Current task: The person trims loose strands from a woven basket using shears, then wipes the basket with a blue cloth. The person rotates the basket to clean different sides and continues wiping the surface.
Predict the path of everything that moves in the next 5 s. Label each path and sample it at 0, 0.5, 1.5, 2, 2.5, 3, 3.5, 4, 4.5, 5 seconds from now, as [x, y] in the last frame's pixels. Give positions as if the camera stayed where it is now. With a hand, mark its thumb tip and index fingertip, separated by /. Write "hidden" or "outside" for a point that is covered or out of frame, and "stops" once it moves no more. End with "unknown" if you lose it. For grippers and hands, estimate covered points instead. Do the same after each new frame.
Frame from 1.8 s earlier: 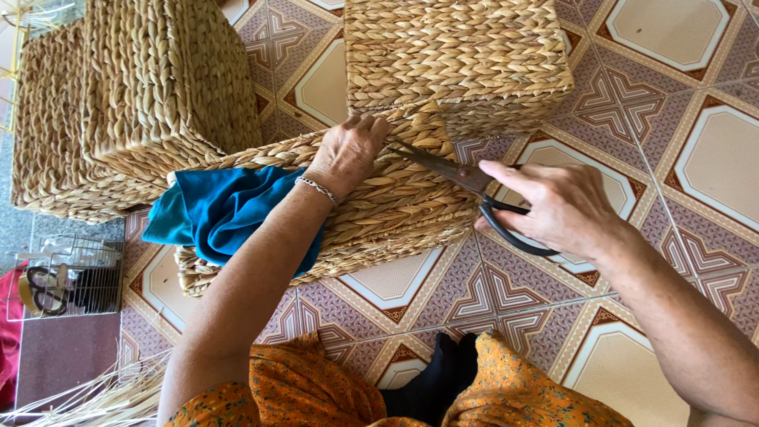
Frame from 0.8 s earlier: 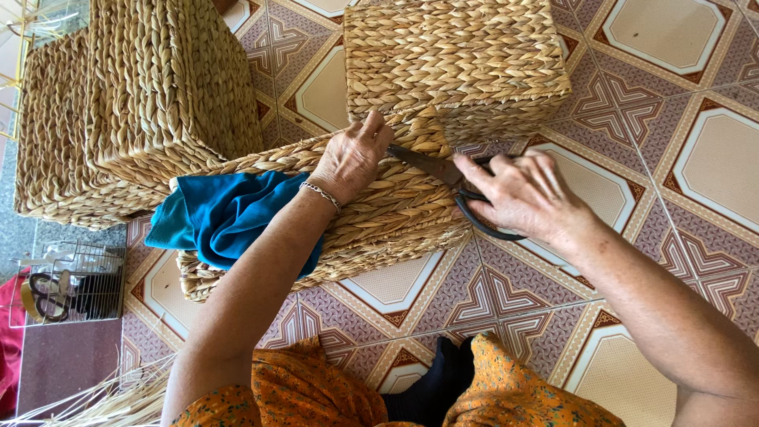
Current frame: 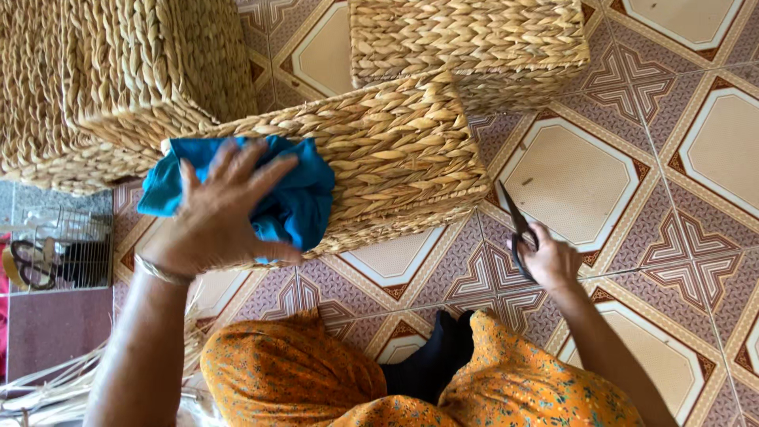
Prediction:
woven rectangular basket: [344, 166] [344, 166] [338, 224] [357, 213] [380, 196] [369, 170] [258, 182] [161, 202] [118, 225] [155, 201]
black-handled shears: [519, 223] [482, 270] [482, 270] [482, 270] [482, 270] [482, 270] [482, 270] [482, 270] [482, 270] [519, 245]
blue cloth: [249, 190] [130, 230] [239, 279] [251, 292] [243, 286] [275, 275] [291, 285] [275, 265] [175, 244] [256, 266]
left hand: [301, 250]/[295, 148] [132, 258]/[100, 241] [227, 270]/[233, 264] [238, 284]/[246, 272] [256, 297]/[252, 277] [276, 278]/[281, 272] [288, 283]/[287, 263] [240, 262]/[261, 262] [180, 257]/[127, 214] [275, 265]/[285, 223]
right hand: [514, 243]/[533, 223] [472, 236]/[484, 194] [494, 225]/[498, 192] [497, 227]/[507, 199] [503, 235]/[509, 200] [416, 304]/[425, 220] [268, 308]/[194, 296] [349, 189]/[303, 217] [481, 192]/[481, 179] [521, 269]/[536, 251]

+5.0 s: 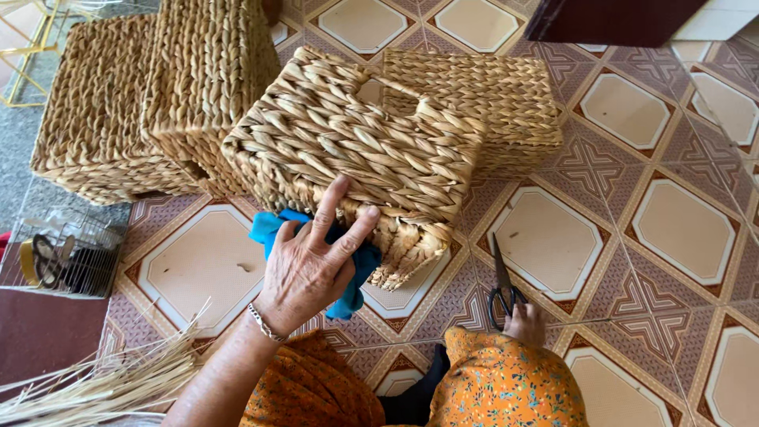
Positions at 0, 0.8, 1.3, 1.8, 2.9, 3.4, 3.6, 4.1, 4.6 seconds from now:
black-handled shears: [503, 282] [547, 266] [554, 264] [537, 258] [534, 240] [547, 263] [550, 263] [528, 258] [537, 254]
blue cloth: [323, 255] [334, 258] [337, 255] [337, 255] [335, 262] stops
left hand: [343, 254]/[377, 211] [345, 262]/[377, 219] [351, 265]/[380, 221] [349, 266]/[375, 222] [348, 272]/[373, 228] [350, 272]/[373, 227] stops
right hand: [501, 307]/[514, 291] [531, 299]/[546, 260] [539, 315]/[562, 249] [538, 297]/[536, 250] [524, 282]/[541, 216] [545, 314]/[558, 249] [551, 307]/[559, 246] [523, 302]/[535, 241] [536, 316]/[541, 233]

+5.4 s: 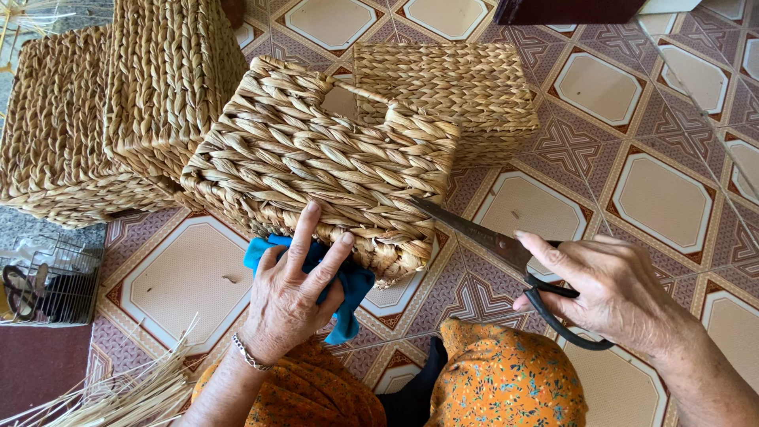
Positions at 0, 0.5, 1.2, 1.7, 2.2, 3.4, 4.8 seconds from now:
woven rectangular basket: [323, 164] [322, 169] [324, 174] [327, 173] [329, 173] [320, 173] [300, 223]
black-handled shears: [512, 251] [491, 262] [486, 257] [487, 263] [508, 279] [477, 247] [493, 203]
blue cloth: [315, 270] [331, 280] [331, 286] [332, 284] [326, 283] [330, 283] [307, 335]
left hand: [335, 283]/[350, 235] [333, 284]/[339, 229] [333, 289]/[331, 228] [333, 288]/[330, 227] [336, 287]/[362, 235] [333, 290]/[330, 225] [312, 341]/[309, 298]
right hand: [525, 310]/[517, 231] [507, 319]/[508, 245] [510, 313]/[493, 233] [538, 306]/[504, 245] [526, 302]/[502, 263] [490, 289]/[486, 229] [494, 255]/[509, 189]

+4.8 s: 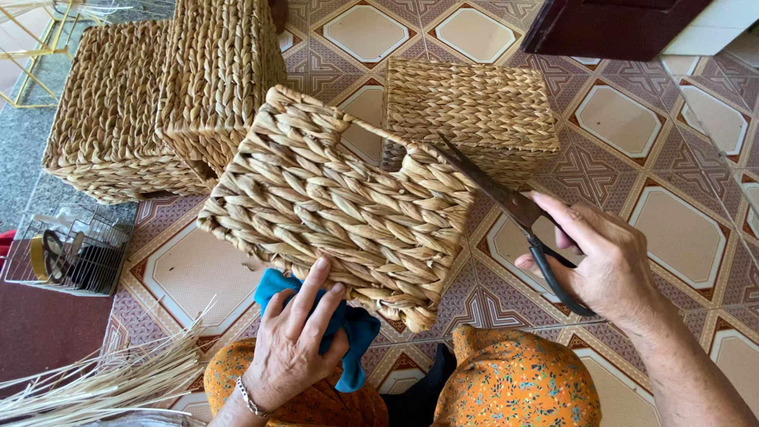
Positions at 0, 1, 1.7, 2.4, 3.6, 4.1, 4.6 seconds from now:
woven rectangular basket: [338, 211] [347, 181] [343, 188] stops
black-handled shears: [522, 210] [492, 286] [508, 257] [121, 338] outside hidden outside
blue cloth: [332, 320] [345, 296] [314, 282] [307, 257] [311, 272] [307, 277] [303, 309]
left hand: [335, 328]/[339, 284] [348, 294]/[355, 233] [286, 258]/[287, 245] [287, 207]/[282, 219] [272, 203]/[268, 206] [275, 202]/[269, 206] [300, 238]/[292, 244]
right hand: [519, 260]/[539, 198] [502, 288]/[514, 277] [578, 269]/[560, 247] [444, 238]/[429, 175] [390, 227]/[360, 177] [363, 223]/[340, 165] [381, 194]/[381, 145]

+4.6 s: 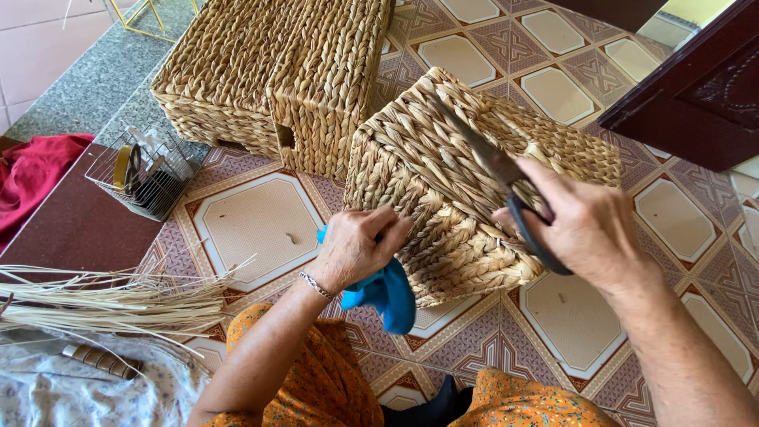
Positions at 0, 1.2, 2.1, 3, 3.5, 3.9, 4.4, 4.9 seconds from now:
woven rectangular basket: [457, 192] [454, 185] [449, 181] [479, 187] [492, 179] [478, 187] [455, 175] [450, 183]
black-handled shears: [503, 168] [483, 199] [482, 189] [510, 322] [509, 345] stops
blue cloth: [382, 288] [391, 270] [392, 281] [388, 243] [497, 193] [440, 180] [486, 218] [369, 154]
left hand: [402, 224]/[392, 227] [405, 203]/[390, 189] [402, 219]/[389, 211] [369, 261]/[362, 246] [528, 255]/[552, 214] [453, 186]/[460, 166] [567, 261]/[582, 233] [418, 100]/[410, 76]
right hand: [495, 212]/[511, 169] [516, 241]/[506, 184] [506, 226]/[511, 171] [498, 334]/[519, 325] [526, 291]/[539, 267] [517, 274]/[588, 195] [495, 270]/[529, 234] [504, 268]/[566, 193]

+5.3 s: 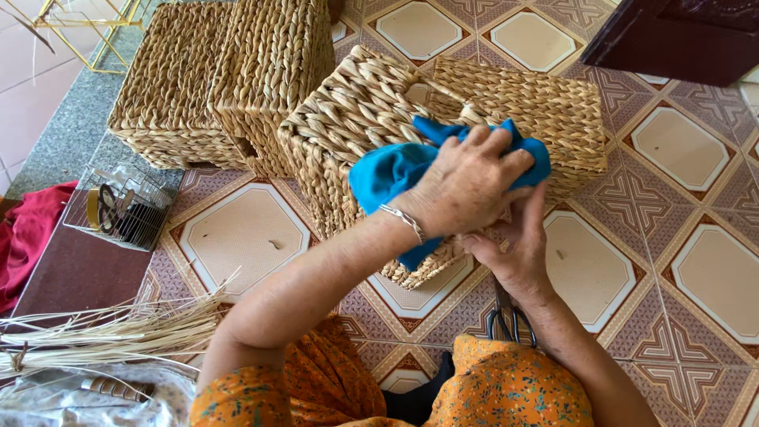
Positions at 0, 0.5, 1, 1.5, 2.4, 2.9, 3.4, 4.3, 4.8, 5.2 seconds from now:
woven rectangular basket: [397, 160] [397, 163] [384, 158] [401, 162] [426, 161] [421, 161] [443, 173] [419, 176] [441, 163] [424, 158]
blue cloth: [421, 178] [333, 131] [407, 163] [277, 200] [341, 225] [434, 174] [352, 232] [436, 143] [331, 202] [346, 255]
left hand: [519, 193]/[523, 160] [380, 105]/[376, 87] [473, 197]/[491, 161] [253, 182]/[237, 169] [350, 252]/[336, 242] [490, 227]/[470, 189] [372, 259]/[362, 245] [482, 168]/[460, 126] [354, 231]/[342, 219] [358, 231]/[344, 228]
right hand: [465, 232]/[534, 160] [452, 227]/[505, 143] [450, 247]/[499, 164] [492, 184]/[499, 130] [523, 154]/[527, 129] [567, 147]/[562, 134] [581, 144]/[567, 140] [542, 162]/[545, 137] [516, 162]/[525, 129] [533, 148]/[538, 127]

